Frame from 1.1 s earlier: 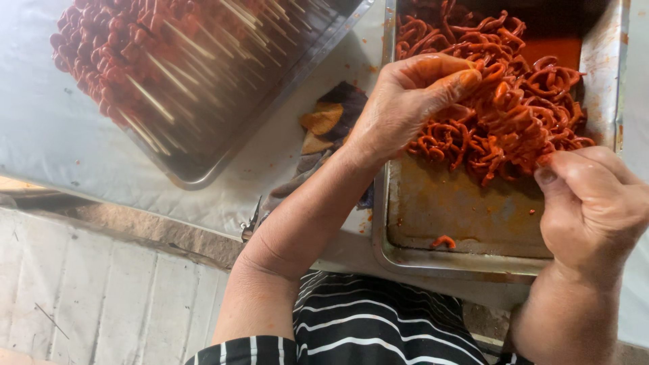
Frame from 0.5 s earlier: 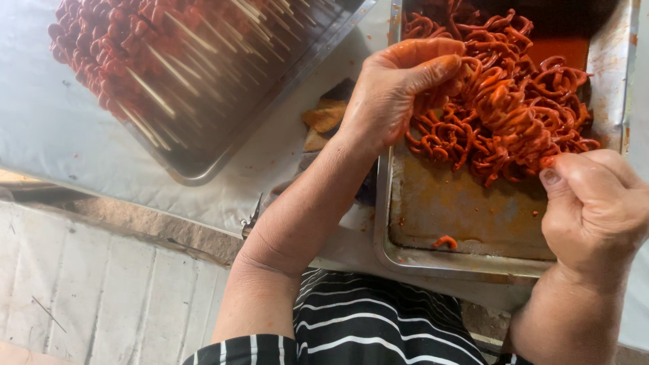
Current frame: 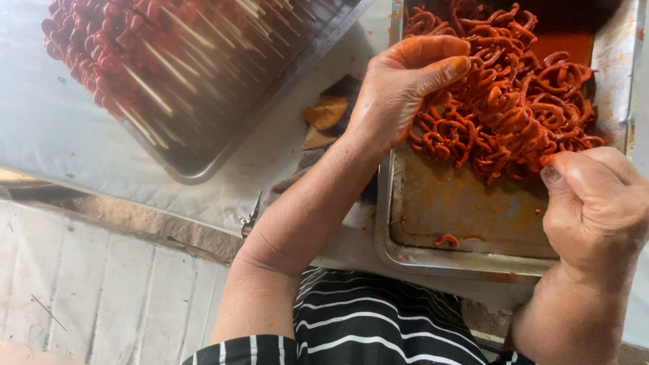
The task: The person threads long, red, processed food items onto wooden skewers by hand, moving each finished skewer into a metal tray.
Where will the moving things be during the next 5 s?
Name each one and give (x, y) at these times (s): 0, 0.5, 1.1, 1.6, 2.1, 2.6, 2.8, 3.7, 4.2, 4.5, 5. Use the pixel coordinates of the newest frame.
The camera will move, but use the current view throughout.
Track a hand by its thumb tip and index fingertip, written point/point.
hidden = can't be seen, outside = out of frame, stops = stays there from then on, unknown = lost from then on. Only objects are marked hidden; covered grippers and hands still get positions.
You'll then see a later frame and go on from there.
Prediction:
wooden skewer threaded with red food strands: (510, 112) (519, 108) (514, 110) (519, 115) (518, 115) (511, 111) (510, 111) (506, 122) (516, 125) (522, 114) (520, 96)
left hand: (459, 65)/(459, 46) (467, 64)/(465, 56) (448, 56)/(457, 45) (455, 71)/(460, 58) (452, 74)/(464, 43) (450, 65)/(464, 44) (451, 61)/(462, 44) (457, 76)/(462, 55) (476, 90)/(487, 66) (488, 101)/(501, 77) (508, 131)/(516, 101)

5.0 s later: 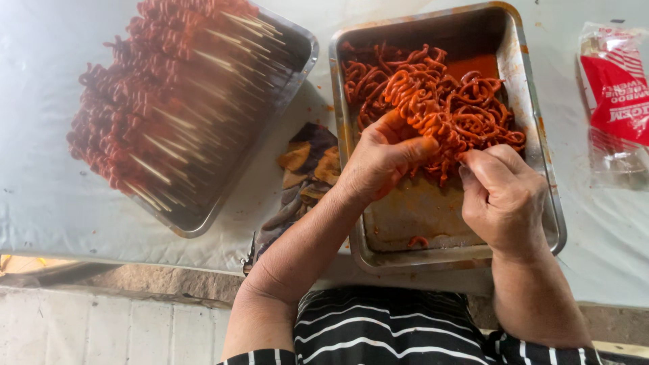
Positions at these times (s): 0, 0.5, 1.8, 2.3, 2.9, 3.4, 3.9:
wooden skewer threaded with red food strands: (428, 116) (421, 117) (418, 123) (418, 126) (411, 127) (470, 118) (481, 117)
left hand: (427, 143)/(429, 119) (437, 146)/(435, 125) (413, 126)/(420, 101) (404, 120)/(407, 95) (395, 111)/(395, 91) (402, 130)/(418, 112) (436, 168)/(439, 127)
right hand: (469, 164)/(466, 160) (473, 163)/(463, 161) (459, 168)/(461, 167) (462, 168)/(461, 166) (461, 171)/(452, 164) (513, 184)/(514, 172) (535, 197)/(539, 175)

